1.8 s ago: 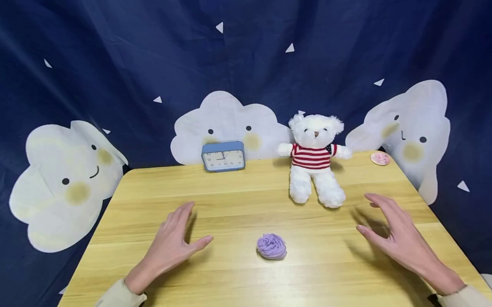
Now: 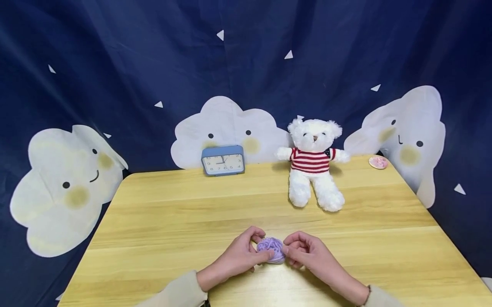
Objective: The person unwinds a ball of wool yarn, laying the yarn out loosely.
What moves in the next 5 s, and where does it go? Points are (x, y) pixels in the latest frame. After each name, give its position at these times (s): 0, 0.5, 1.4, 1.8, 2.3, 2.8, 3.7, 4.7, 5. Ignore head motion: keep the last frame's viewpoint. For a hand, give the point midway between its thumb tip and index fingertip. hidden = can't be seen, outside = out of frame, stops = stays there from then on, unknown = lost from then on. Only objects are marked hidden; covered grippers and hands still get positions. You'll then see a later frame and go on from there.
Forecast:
purple ball of wool yarn: (271, 250) (268, 247) (263, 240) (260, 238) (256, 231) (245, 233) (237, 228) (227, 224) (226, 223)
left hand: (268, 245) (269, 250) (270, 241) (269, 239) (264, 232) (259, 233) (247, 228) (235, 222) (232, 221)
right hand: (283, 249) (280, 248) (276, 245) (274, 245) (278, 241) (286, 237) (317, 231) (344, 227) (354, 227)

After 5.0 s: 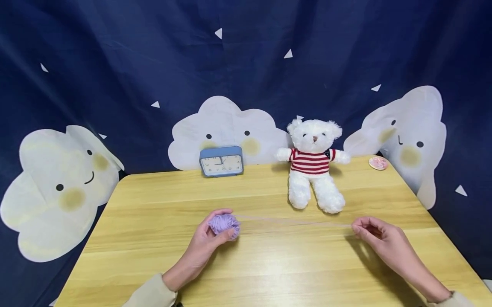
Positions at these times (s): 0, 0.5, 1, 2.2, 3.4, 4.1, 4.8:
right hand: (354, 229) (363, 232) (367, 232) (367, 232) (272, 229) (246, 235) (248, 237)

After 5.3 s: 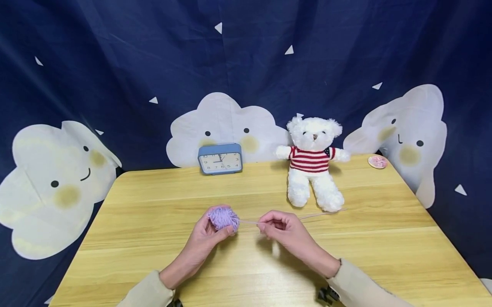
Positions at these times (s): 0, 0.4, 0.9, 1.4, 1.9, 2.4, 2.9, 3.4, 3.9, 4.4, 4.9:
right hand: (258, 228) (273, 224) (294, 219) (313, 219) (327, 214) (345, 212) (358, 212) (358, 212) (352, 211) (353, 211) (314, 211)

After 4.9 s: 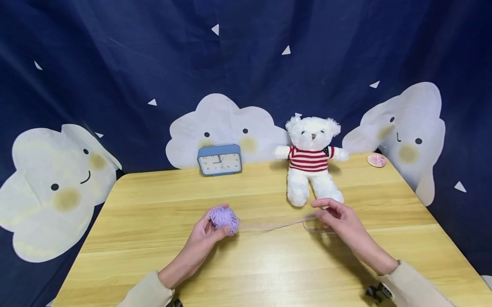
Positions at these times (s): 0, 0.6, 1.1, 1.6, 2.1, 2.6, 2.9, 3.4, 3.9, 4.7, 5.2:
right hand: (314, 210) (264, 229) (272, 232) (297, 219) (324, 216) (349, 210) (356, 212) (352, 208) (314, 211) (264, 231) (301, 221)

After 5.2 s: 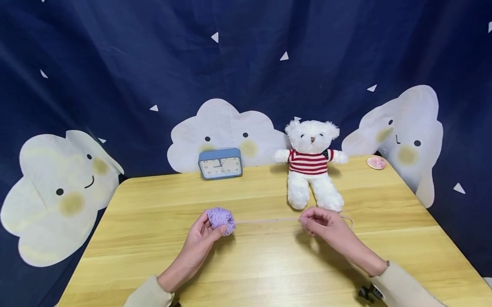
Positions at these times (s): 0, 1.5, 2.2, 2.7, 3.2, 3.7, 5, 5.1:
right hand: (301, 223) (362, 219) (348, 210) (278, 217) (274, 229) (299, 226) (348, 215) (349, 217)

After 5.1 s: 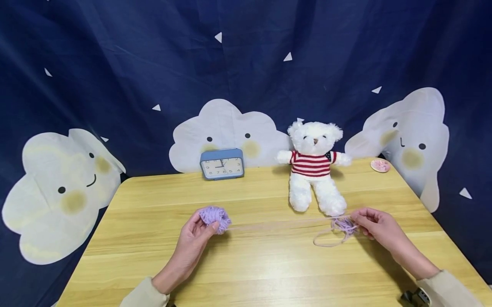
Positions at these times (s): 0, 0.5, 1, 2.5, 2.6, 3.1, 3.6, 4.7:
right hand: (352, 220) (349, 221) (340, 212) (291, 226) (297, 222) (320, 222) (343, 224) (362, 214)

